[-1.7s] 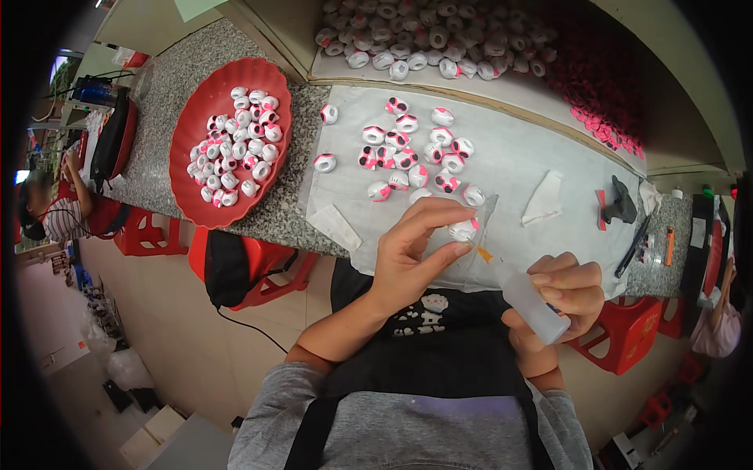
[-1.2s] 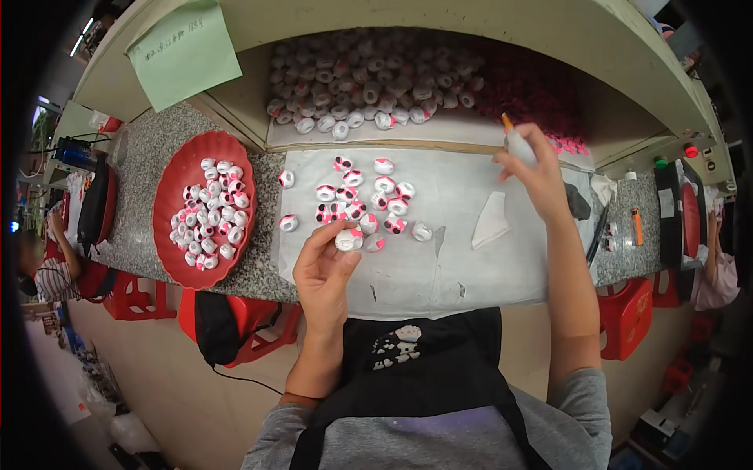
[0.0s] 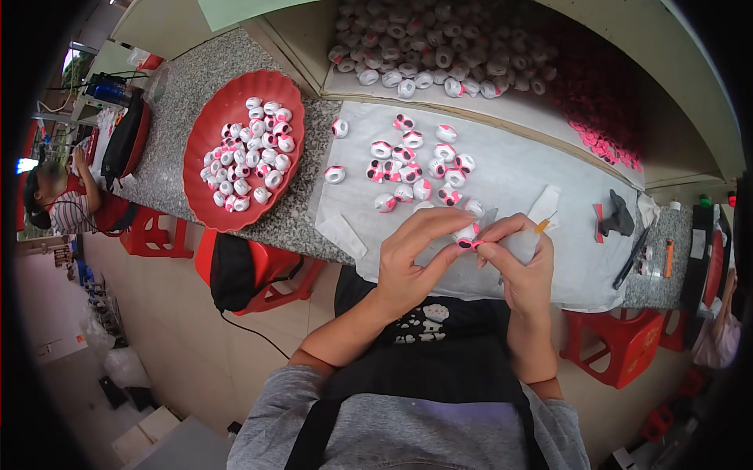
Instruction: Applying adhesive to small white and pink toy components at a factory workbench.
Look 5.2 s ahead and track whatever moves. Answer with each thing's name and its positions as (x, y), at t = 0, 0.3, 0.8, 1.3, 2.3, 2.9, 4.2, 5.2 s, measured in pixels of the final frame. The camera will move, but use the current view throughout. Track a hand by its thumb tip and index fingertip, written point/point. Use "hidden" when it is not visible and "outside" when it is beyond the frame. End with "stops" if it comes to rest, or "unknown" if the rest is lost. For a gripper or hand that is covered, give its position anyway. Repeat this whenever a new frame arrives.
translucent glue bottle with orange nozzle: (522, 243) (519, 250) (507, 250) (511, 245) (500, 262) (463, 253) (546, 256) (526, 312)
white toy head with pink bow: (466, 234) (466, 237) (473, 249) (475, 245) (462, 261) (419, 258) hidden (361, 204)
white toy head with pink bow: hidden hidden hidden hidden hidden hidden (486, 136) (455, 235)
left hand: (460, 252)/(464, 222) (463, 256)/(464, 226) (461, 264)/(467, 239) (460, 260)/(470, 235) (459, 273)/(462, 251) (418, 265)/(418, 245) (494, 156)/(499, 123) (450, 254)/(449, 213)
right hand: (484, 246)/(490, 238) (481, 250)/(491, 236) (468, 268)/(473, 238) (473, 260)/(475, 230) (469, 273)/(470, 248) (431, 269)/(431, 241) (542, 272)/(542, 235) (489, 328)/(542, 306)

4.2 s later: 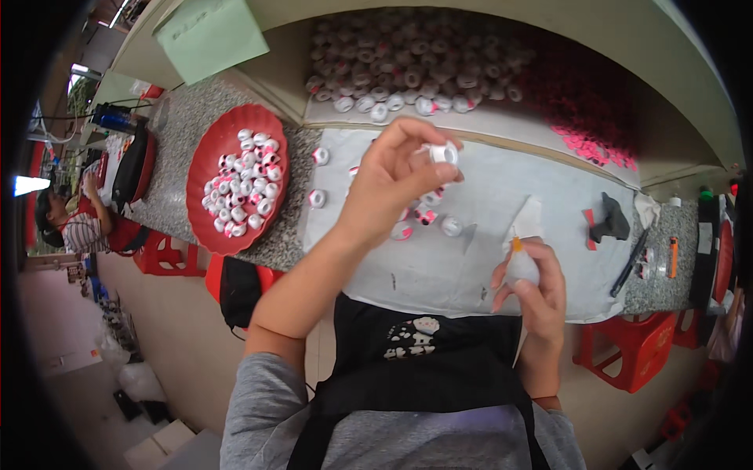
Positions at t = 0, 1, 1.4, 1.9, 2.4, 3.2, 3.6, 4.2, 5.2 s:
translucent glue bottle with orange nozzle: (521, 268) (487, 329) (479, 328) (481, 331) (482, 334) (476, 333) (545, 214) (558, 122) (493, 277)
white toy head with pink bow: (442, 154) (422, 253) (424, 256) (426, 258) (429, 261) (425, 262) (379, 232) (404, 235) (440, 260)
left hand: (451, 173)/(455, 139) (417, 272)/(417, 232) (420, 275)/(418, 235) unknown
right hand: (518, 286)/(518, 247) (452, 344)/(503, 323) (445, 345)/(495, 323) (450, 346)/(501, 325) (452, 344)/(504, 329) (444, 348)/(489, 327) (531, 214)/(553, 197) (548, 131)/(549, 121) (455, 281)/(462, 274)

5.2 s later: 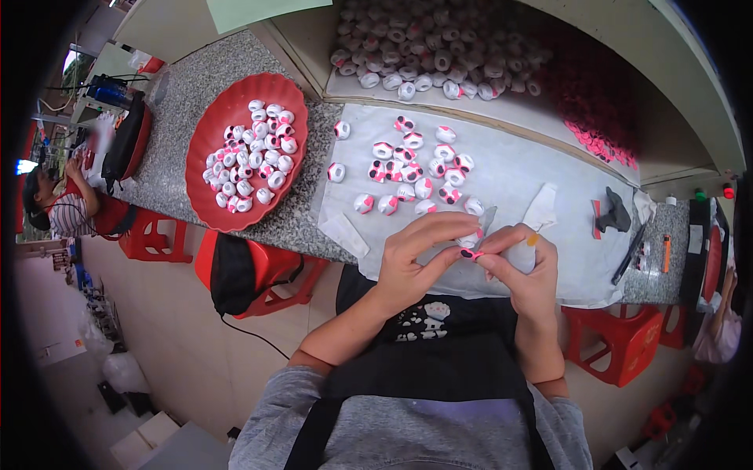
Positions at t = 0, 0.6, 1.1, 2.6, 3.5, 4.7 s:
translucent glue bottle with orange nozzle: (521, 255) (517, 256) (512, 259) (556, 246) (557, 249) (514, 306)
white toy head with pink bow: (468, 239) (473, 245) (475, 259) hidden (475, 182) (475, 182)
left hand: (458, 254)/(470, 228) (462, 263)/(471, 234) (463, 270)/(475, 247) (530, 118)/(549, 106) (457, 236)/(458, 200) unknown
right hand: (484, 259)/(491, 252) (478, 262)/(494, 240) (474, 275)/(482, 249) (531, 248)/(531, 223) (549, 261)/(559, 229) (482, 323)/(531, 298)

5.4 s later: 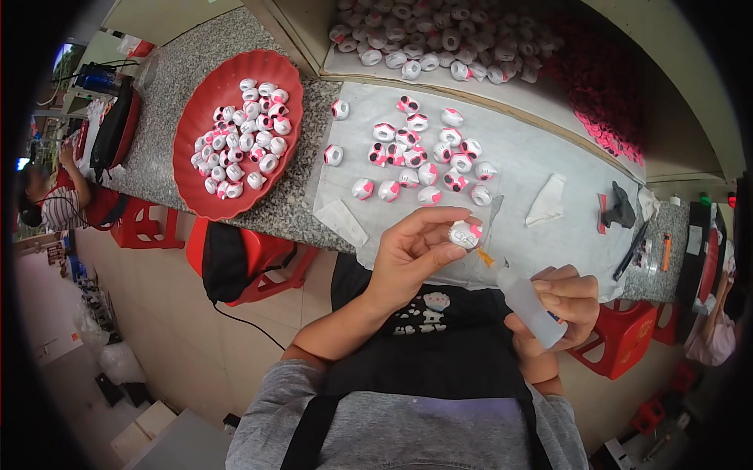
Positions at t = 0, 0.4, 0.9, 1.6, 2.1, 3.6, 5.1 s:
translucent glue bottle with orange nozzle: (529, 307) (525, 305) (530, 301) (529, 307) (580, 202) (554, 246) (532, 250)
white toy head with pink bow: (465, 234) (466, 236) (454, 230) (464, 234) (418, 200) (491, 218) (494, 244)
tiny pink toy sunglasses: hidden hidden hidden hidden hidden (505, 239) (495, 253)
left hand: (460, 253)/(463, 215) (461, 256)/(467, 221) (452, 251)/(457, 218) (460, 254)/(469, 223) (421, 222)/(413, 185) (480, 236)/(485, 202) (481, 256)/(490, 229)
right hand: (497, 322)/(545, 301) (491, 321)/(543, 298) (493, 315)/(544, 292) (495, 322)/(542, 299) (563, 204)/(584, 192) (517, 245)/(524, 238) (494, 255)/(501, 232)

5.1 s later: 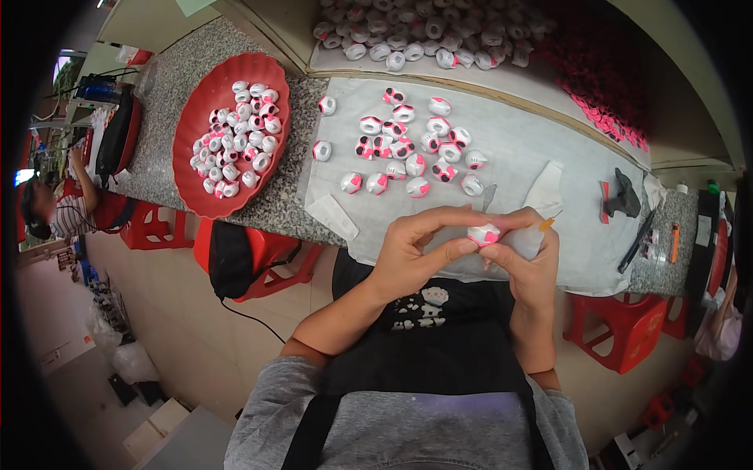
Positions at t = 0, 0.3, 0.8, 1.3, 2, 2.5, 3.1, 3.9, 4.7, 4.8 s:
translucent glue bottle with orange nozzle: (525, 241) (525, 241) (569, 212) (510, 226) (511, 233) (518, 237) (534, 238) (520, 221) (573, 397) (576, 388)
white toy head with pink bow: (484, 235) (481, 232) (464, 217) (464, 219) (475, 226) (482, 234) (482, 224) (466, 205) (507, 387) (511, 374)
folded white tissue: (546, 188) (546, 188) (543, 187) (467, 233) (545, 190) stops
tiny pink toy sunglasses: (485, 244) (482, 242) (469, 228) hidden hidden hidden hidden hidden hidden hidden
left hand: (471, 248)/(479, 220) (470, 248)/(478, 219) (459, 232)/(462, 206) (461, 234)/(462, 208) (466, 237)/(474, 215) (472, 245)/(479, 222) (476, 247)/(477, 208) (465, 234)/(462, 194) (501, 408)/(513, 407) (496, 403)/(519, 398)
right hand: (485, 246)/(492, 223) (483, 244)/(488, 220) (546, 207)/(554, 185) (478, 229)/(487, 213) (475, 242)/(482, 215) (485, 247)/(489, 222) (489, 238)/(490, 205) (478, 225)/(477, 192) (522, 412)/(523, 398) (531, 399)/(527, 384)

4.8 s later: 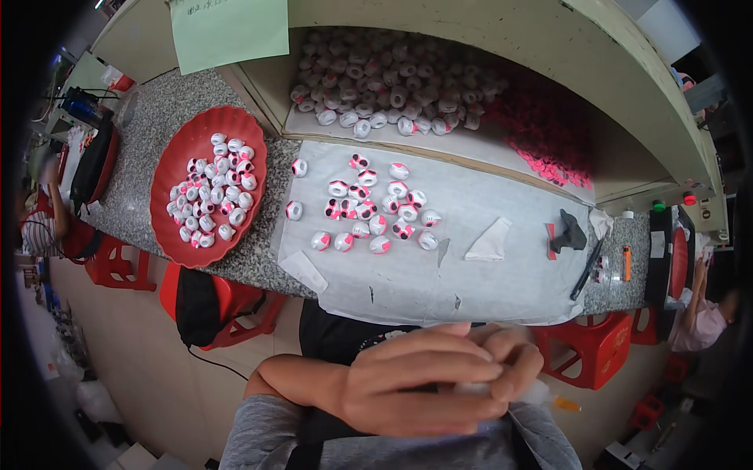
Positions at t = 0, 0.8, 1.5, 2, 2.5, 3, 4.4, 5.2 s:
translucent glue bottle with orange nozzle: (532, 392) (512, 277) (473, 290) (526, 273) (485, 327) (478, 324) (485, 325) (474, 328)
white toy head with pink bow: (473, 388) (429, 173) stops
white toy head with pink bow: hidden hidden (410, 245) (410, 253) (410, 266) (413, 266) (419, 270) (419, 271)
left hand: (467, 417)/(484, 406) (448, 110)/(457, 100) (395, 240)/(411, 225) (406, 269)/(410, 239) (408, 282)/(410, 253) (412, 282)/(413, 255) (417, 286)/(421, 260) (415, 289)/(422, 259)
right hand: (495, 408)/(488, 395) (488, 275)/(495, 251) (464, 305)/(462, 268) (518, 289)/(536, 262) (448, 344)/(498, 317) (444, 342)/(493, 315) (451, 342)/(499, 317) (441, 343)/(485, 319)

